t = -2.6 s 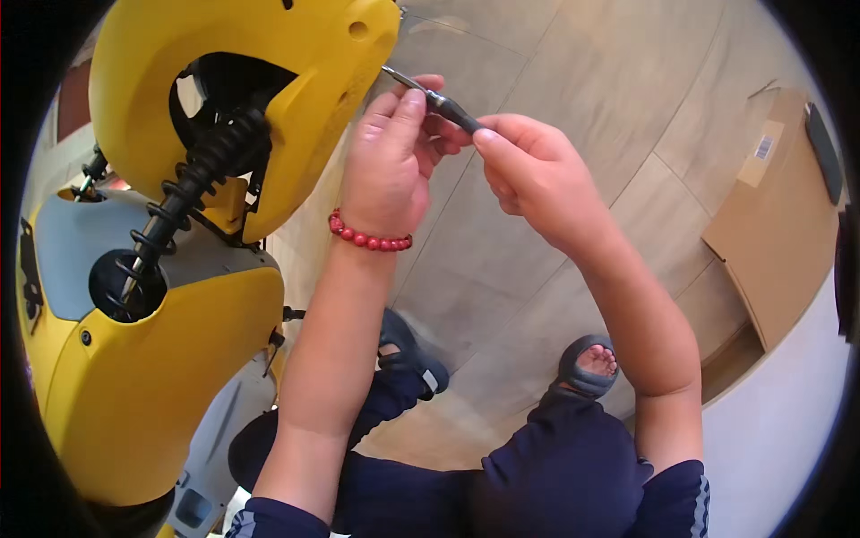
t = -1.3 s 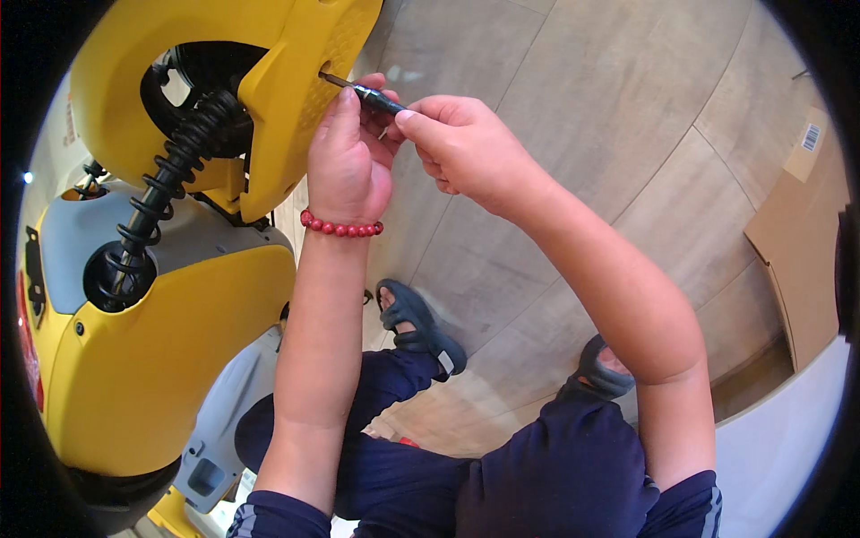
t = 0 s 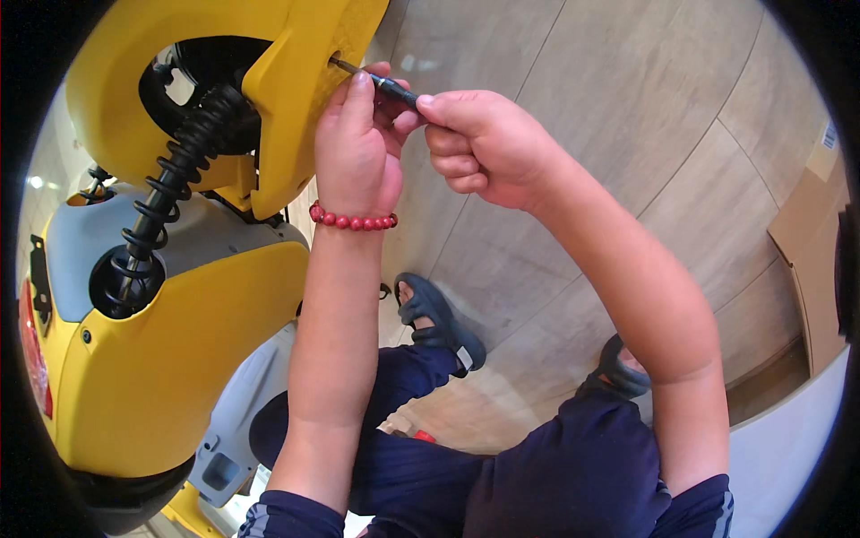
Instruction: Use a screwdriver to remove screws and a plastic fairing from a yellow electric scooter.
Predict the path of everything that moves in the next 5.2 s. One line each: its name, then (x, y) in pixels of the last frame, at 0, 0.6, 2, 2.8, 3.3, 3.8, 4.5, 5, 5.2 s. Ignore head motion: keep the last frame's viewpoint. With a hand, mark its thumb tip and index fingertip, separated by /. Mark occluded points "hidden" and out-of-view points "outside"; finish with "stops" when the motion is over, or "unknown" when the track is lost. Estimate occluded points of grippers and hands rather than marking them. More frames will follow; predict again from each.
black L-shaped screwdriver: (400, 93) (397, 96) (398, 80) (405, 94) (407, 95) (412, 98) (414, 90) (422, 84) (414, 97)
left hand: (354, 79)/(385, 69) (350, 79)/(380, 67) (352, 60)/(375, 62) (352, 69)/(380, 64) (361, 65)/(383, 59) (356, 69)/(382, 60) (363, 71)/(383, 59) (380, 74)/(395, 54) (369, 76)/(385, 56)
right hand: (423, 103)/(415, 132) (425, 99)/(415, 133) (412, 101)/(446, 139) (434, 134)/(438, 115) (455, 107)/(431, 160) (466, 109)/(444, 145) (447, 126)/(462, 97) (486, 84)/(439, 125) (443, 139)/(453, 93)

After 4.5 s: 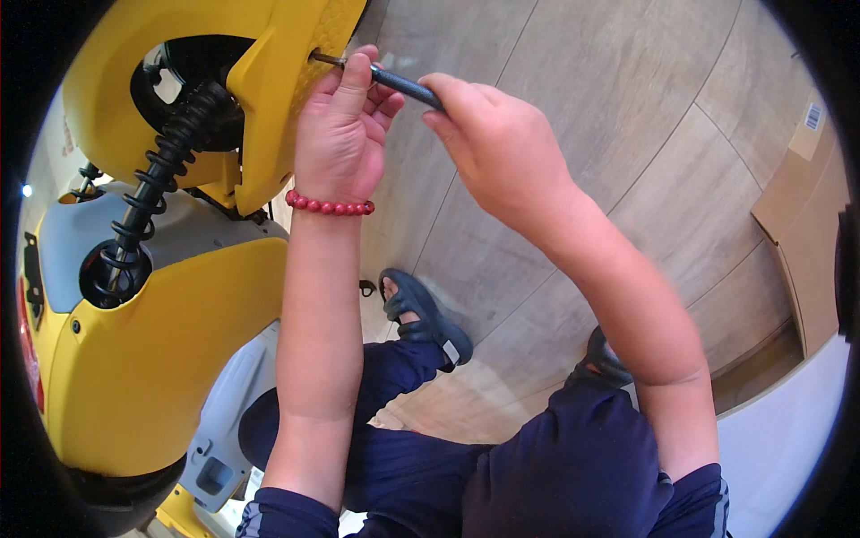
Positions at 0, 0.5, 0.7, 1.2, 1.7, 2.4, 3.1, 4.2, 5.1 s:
black L-shaped screwdriver: (392, 81) (400, 75) (393, 88) (389, 94) (392, 76) (400, 84) (398, 90) (402, 62) (404, 71)
left hand: (343, 64)/(363, 53) (359, 67)/(374, 47) (349, 69)/(365, 49) (351, 79)/(362, 61) (356, 68)/(367, 56) (359, 74)/(371, 58) (360, 76)/(368, 53) (362, 62)/(374, 47) (363, 65)/(374, 44)
right hand: (425, 114)/(439, 86) (461, 71)/(417, 113) (421, 127)/(431, 83) (403, 125)/(418, 95) (424, 100)/(430, 84) (475, 76)/(445, 87) (451, 86)/(420, 120) (445, 88)/(449, 53) (453, 88)/(443, 105)

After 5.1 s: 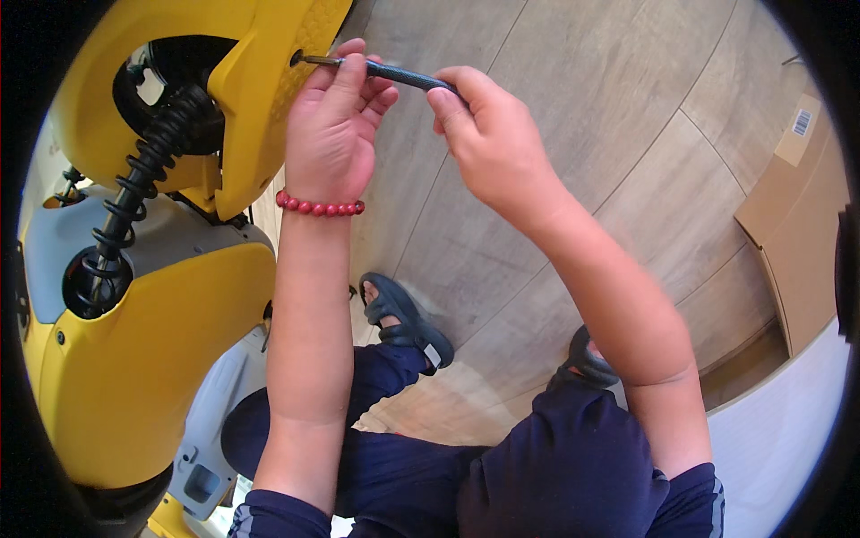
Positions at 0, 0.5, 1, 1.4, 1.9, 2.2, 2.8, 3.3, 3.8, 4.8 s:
black L-shaped screwdriver: (387, 73) (385, 74) (380, 97) (380, 83) (394, 86) (393, 73) (387, 94) (402, 90) (599, 80) outside
small black screw: (297, 58) (294, 59) (292, 60) (294, 59) (296, 60) (296, 59) (295, 63) (318, 67) hidden hidden
left hand: (345, 67)/(358, 45) (348, 68)/(358, 42) (347, 71)/(352, 53) (340, 66)/(342, 49) (344, 72)/(350, 50) (350, 69)/(359, 47) (353, 78)/(360, 51) (317, 74)/(338, 58) (473, 119)/(474, 120) (325, 16)/outside
right hand: (436, 90)/(425, 107) (430, 93)/(428, 83) (424, 89)/(415, 83) (418, 82)/(410, 103) (442, 93)/(427, 121) (480, 59)/(436, 74) (433, 96)/(414, 108) (441, 116)/(431, 108) (619, 114)/(608, 104) (465, 11)/(460, 25)

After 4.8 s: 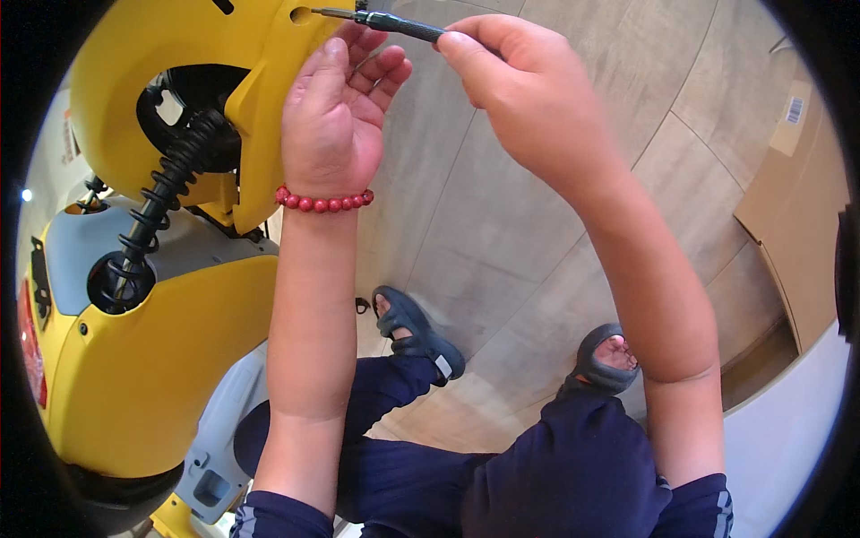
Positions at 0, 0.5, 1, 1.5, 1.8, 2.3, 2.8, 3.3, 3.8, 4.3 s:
black L-shaped screwdriver: (400, 26) (381, 26) (379, 19) (376, 21) (393, 15) (358, 18) (386, 20) (376, 25) (386, 29) (370, 27)
left hand: (328, 42)/(359, 21) (316, 35)/(347, 18) (322, 20)/(348, 10) (331, 6)/(353, 3) outside (316, 7)/outside (322, 11)/(346, 2) (328, 8)/outside (321, 13)/(342, 2) (329, 10)/(347, 1)
right hand: (449, 33)/(449, 45) (418, 29)/(418, 48) (423, 20)/(419, 39) (415, 30)/(443, 55) outside/(396, 13) (378, 28)/(408, 26) outside/(434, 17) outside/(417, 39) (418, 40)/(409, 60) outside/(418, 38)

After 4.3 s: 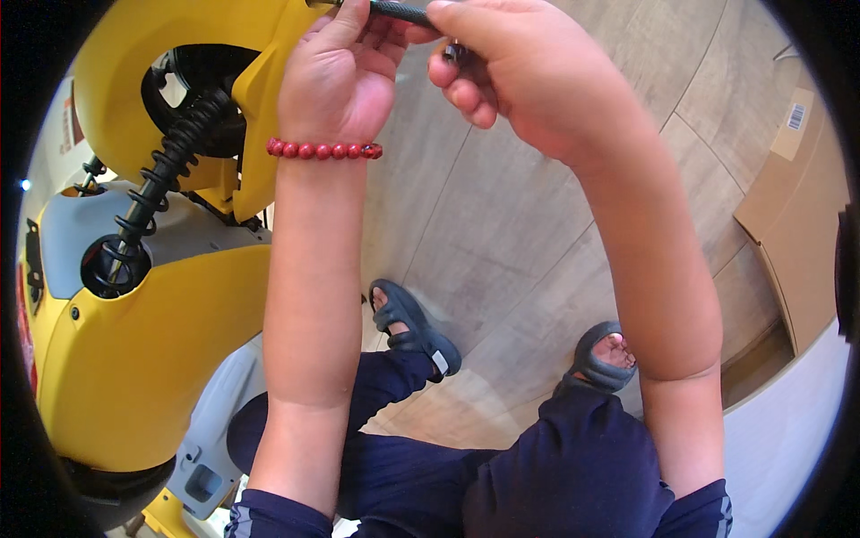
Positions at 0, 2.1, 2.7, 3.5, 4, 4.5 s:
right hand: outside/(443, 24) outside outside/(452, 24) (434, 16)/outside (439, 23)/outside (453, 12)/(458, 11)

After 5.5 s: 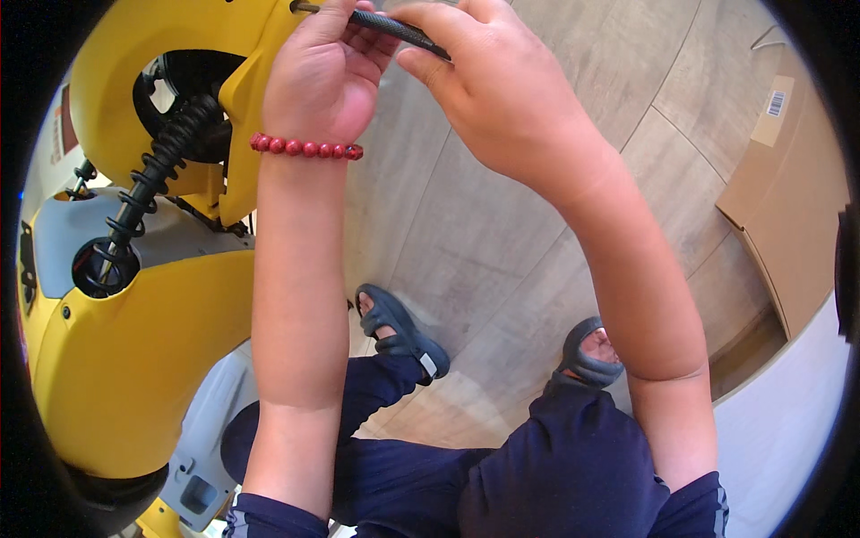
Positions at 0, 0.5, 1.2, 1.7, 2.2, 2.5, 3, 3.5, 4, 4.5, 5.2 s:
black L-shaped screwdriver: (378, 23) (390, 8) (388, 22) (388, 19) (384, 4) (392, 23) (393, 6) (403, 4) (395, 13) stops
left hand: outside outside (340, 4)/outside (337, 2)/outside (334, 1)/outside outside outside (349, 4)/outside outside (346, 2)/outside (351, 6)/outside
right hand: (422, 48)/(442, 22) (443, 10)/(430, 53) outside/(441, 34) (450, 14)/(452, 25) outside/(452, 3) (449, 30)/(438, 55) (454, 13)/(444, 40) (459, 10)/(457, 15) (459, 18)/(438, 35) (445, 24)/(429, 14) outside

